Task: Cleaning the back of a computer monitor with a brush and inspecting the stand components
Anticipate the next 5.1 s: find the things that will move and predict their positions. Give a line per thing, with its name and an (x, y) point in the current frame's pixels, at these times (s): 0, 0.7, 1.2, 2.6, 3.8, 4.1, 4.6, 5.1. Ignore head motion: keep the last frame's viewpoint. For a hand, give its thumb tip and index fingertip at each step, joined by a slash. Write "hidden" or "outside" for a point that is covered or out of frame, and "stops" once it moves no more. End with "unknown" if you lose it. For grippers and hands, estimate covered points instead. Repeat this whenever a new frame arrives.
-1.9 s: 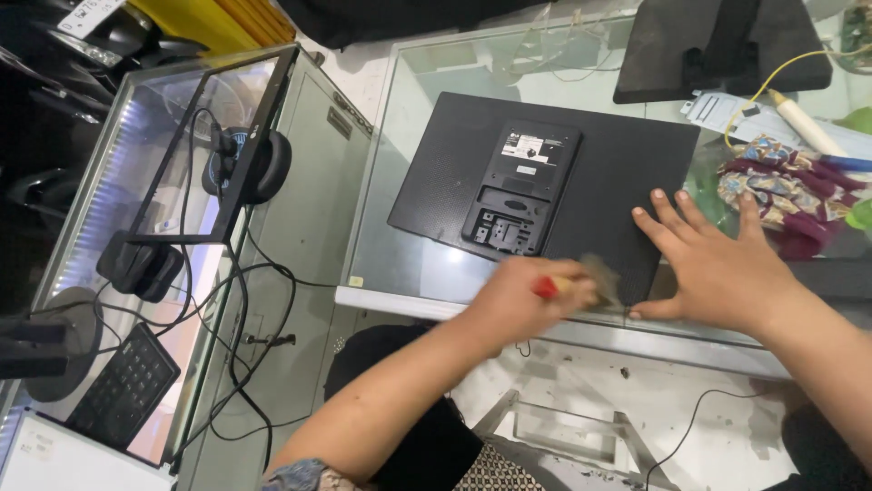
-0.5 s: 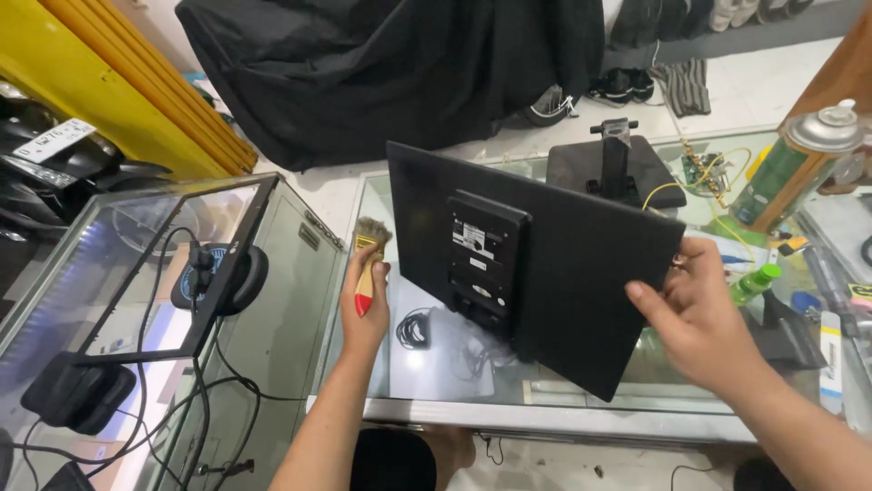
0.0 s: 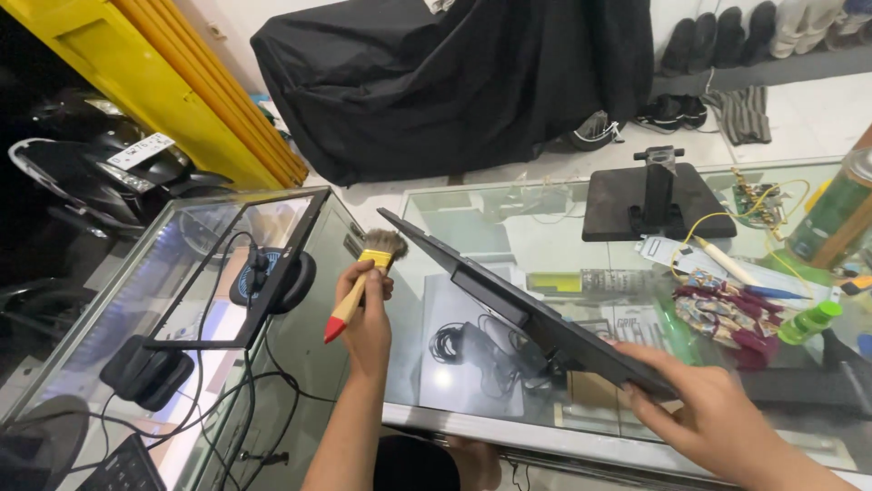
black monitor back cover: (525, 311) (528, 326) (489, 300) (532, 318) (530, 307) (537, 302) (543, 297) (560, 294)
red-tipped wooden paintbrush: (362, 284) (495, 303) (540, 370) (422, 219) (434, 284) (454, 300) (478, 316) (405, 324)
left hand: (371, 273)/(372, 268) (520, 286)/(520, 318) (569, 364)/(580, 324) (441, 213)/(439, 216) (450, 288)/(464, 282) (468, 301)/(480, 299) (502, 323)/(517, 319) (414, 312)/(438, 296)
right hand: (630, 399)/(617, 350) (614, 413)/(586, 364) (620, 417)/(633, 412) (612, 392)/(589, 347) (610, 381)/(589, 349) (615, 371)/(630, 386) (613, 367)/(639, 387) (638, 359)/(699, 393)

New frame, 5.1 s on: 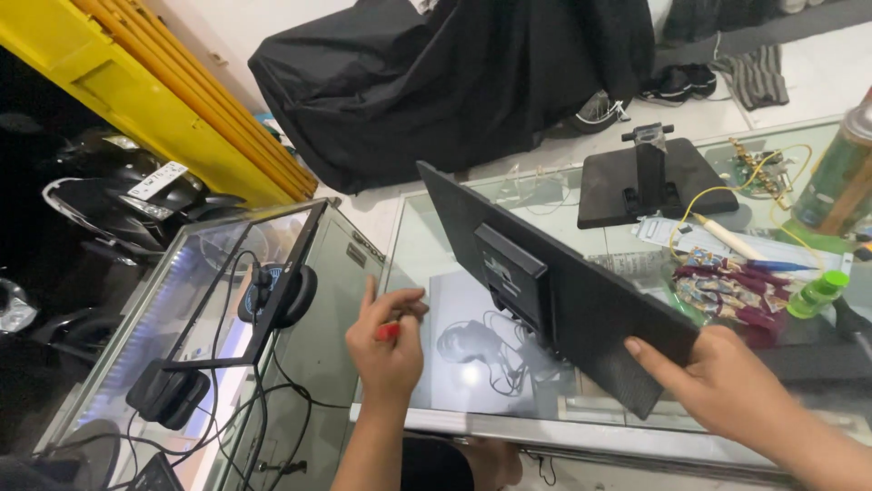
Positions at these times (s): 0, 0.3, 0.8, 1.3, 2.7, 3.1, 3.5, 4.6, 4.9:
black monitor back cover: (552, 286) (550, 356) (568, 328) (562, 317) (559, 316) (557, 317) (564, 324) (608, 298) (616, 288)
red-tipped wooden paintbrush: (391, 329) (440, 319) (395, 327) (433, 317) (443, 311) (440, 302) (469, 313) (425, 281) (477, 297)
left hand: (399, 316)/(422, 299) (455, 304)/(460, 283) (358, 315)/(399, 287) (427, 335)/(439, 302) (450, 304)/(464, 298) (457, 297)/(474, 305) (482, 298)/(496, 315) (443, 289)/(445, 282) (520, 340)/(494, 319)
right hand: (635, 349)/(700, 381) (658, 405)/(653, 403) (675, 424)/(697, 437) (651, 400)/(645, 313) (647, 395)/(623, 345) (645, 399)/(622, 348) (647, 399)/(623, 348) (778, 257)/(736, 243) (821, 256)/(770, 233)

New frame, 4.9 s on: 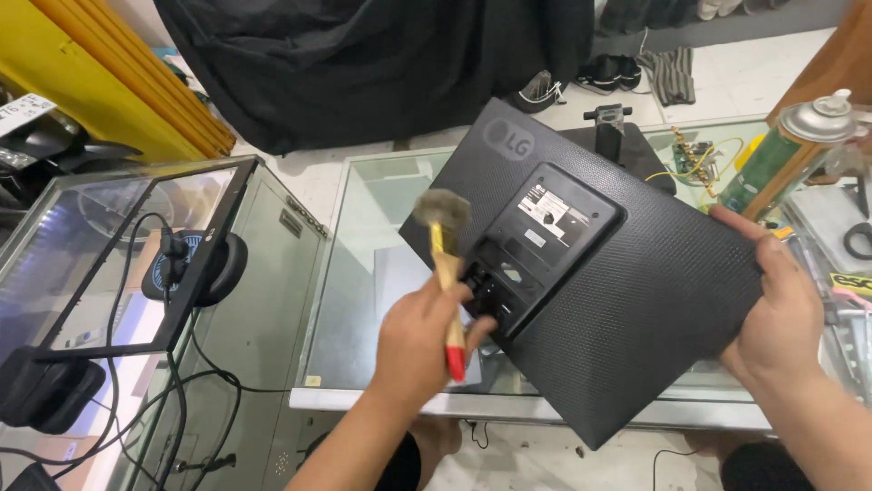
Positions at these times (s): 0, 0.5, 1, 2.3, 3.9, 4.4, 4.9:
black monitor back cover: (579, 266) (583, 199) (502, 188) (502, 224) (510, 285) (495, 304) hidden
red-tipped wooden paintbrush: (447, 277) (504, 333) (300, 275) (304, 257) (356, 245) (244, 256) (338, 304)
left hand: (491, 321)/(466, 300) (516, 359)/(524, 363) (358, 277)/(339, 249) (342, 264)/(331, 266) (378, 245)/(359, 251) (229, 268)/(240, 244) (338, 287)/(350, 275)
right hand: (768, 237)/(724, 215) (751, 337)/(714, 220) (698, 234)/(683, 222) (710, 284)/(650, 248) (619, 338)/(613, 324) (597, 372)/(560, 329) unknown

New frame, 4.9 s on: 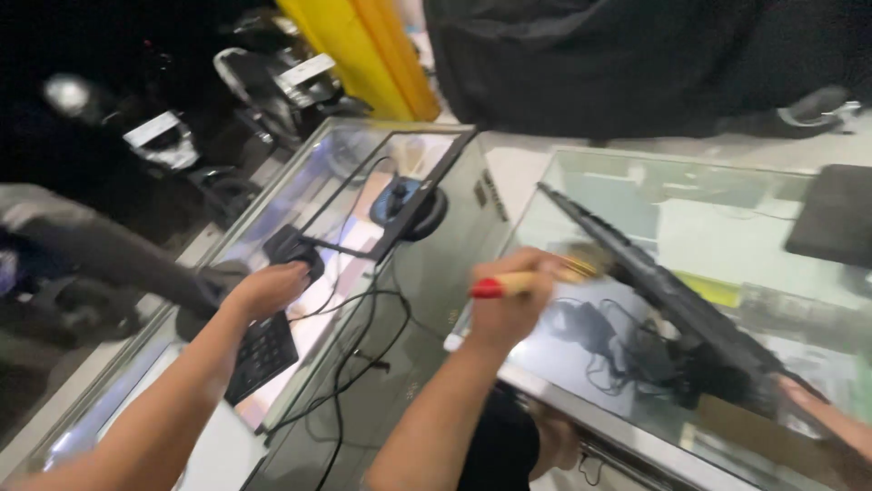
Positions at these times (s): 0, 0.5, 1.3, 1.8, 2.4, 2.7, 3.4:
black monitor back cover: hidden hidden (714, 307) (690, 296) (760, 309) (858, 304) (694, 287)
red-tipped wooden paintbrush: (538, 278) (545, 271) (702, 393) (840, 467) (516, 150) (569, 248) (579, 280)
left hand: (544, 263)/(557, 256) (551, 257)/(566, 262) (733, 377)/(737, 381) (864, 451)/(865, 450) (529, 138)/(535, 142) (594, 250)/(598, 253) (626, 310)/(603, 280)

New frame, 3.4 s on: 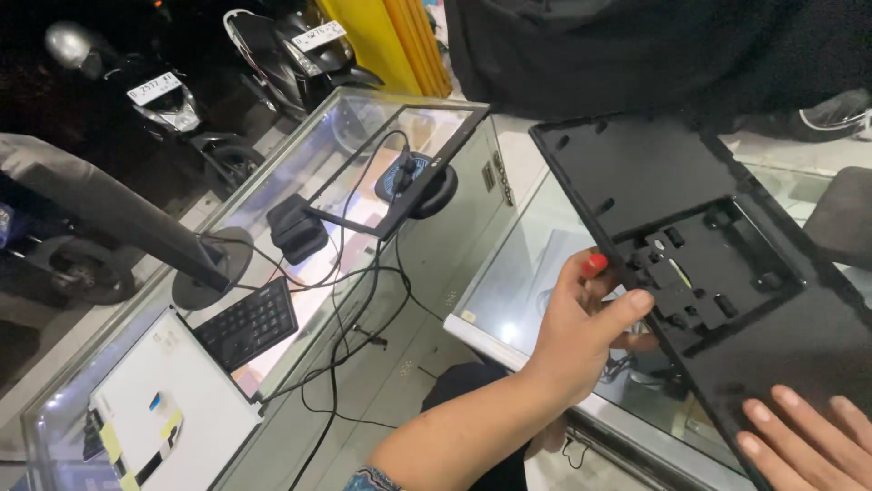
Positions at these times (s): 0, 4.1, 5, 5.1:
black monitor back cover: (708, 280) (82, 433) hidden hidden
red-tipped wooden paintbrush: (594, 265) (107, 490) (622, 282) (617, 281)
left hand: (642, 297)/(618, 267) (189, 447)/(158, 472) (643, 278)/(641, 285) (639, 277)/(643, 287)
right hand: outside/(742, 436) (720, 473)/(696, 455) (865, 365)/(862, 352) outside

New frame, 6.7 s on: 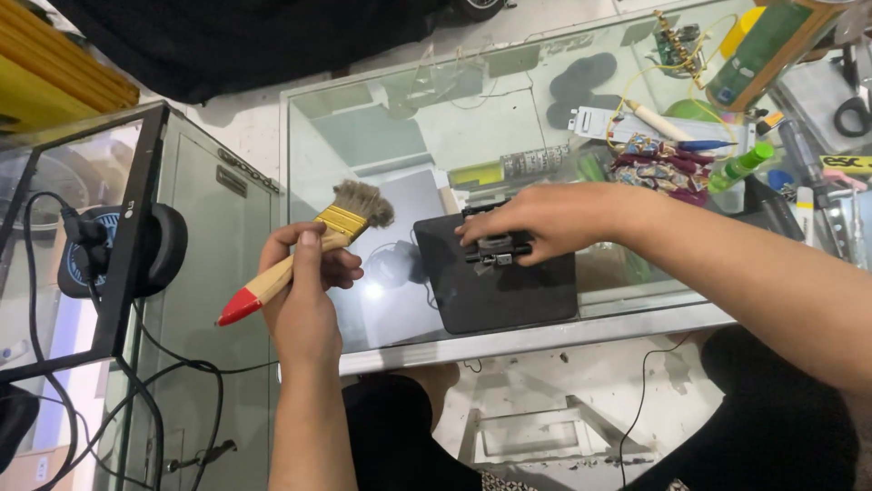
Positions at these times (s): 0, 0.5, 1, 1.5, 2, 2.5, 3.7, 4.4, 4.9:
red-tipped wooden paintbrush: (305, 255) (333, 248) (335, 257) (357, 249) (352, 257) (356, 257) (351, 258) (334, 259) (321, 258)
small green bottle: (738, 168) (738, 168) (738, 168) (738, 168) (772, 150) (677, 209) (588, 228) (565, 249) (525, 309)
left hand: (305, 232)/(318, 230) (339, 229)/(345, 227) (354, 232)/(363, 231) (363, 235)/(362, 235) (366, 238)/(367, 235) (369, 237)/(377, 238) (363, 237)/(370, 233) (346, 240)/(354, 236) (330, 239)/(339, 235)
right hand: (521, 256)/(454, 242) (517, 246)/(467, 225) (789, 122)/(777, 95) (767, 183)/(773, 128) (803, 125)/(790, 117) (671, 182)/(663, 206) (583, 238)/(571, 212) (561, 261)/(555, 243) (517, 325)/(509, 297)

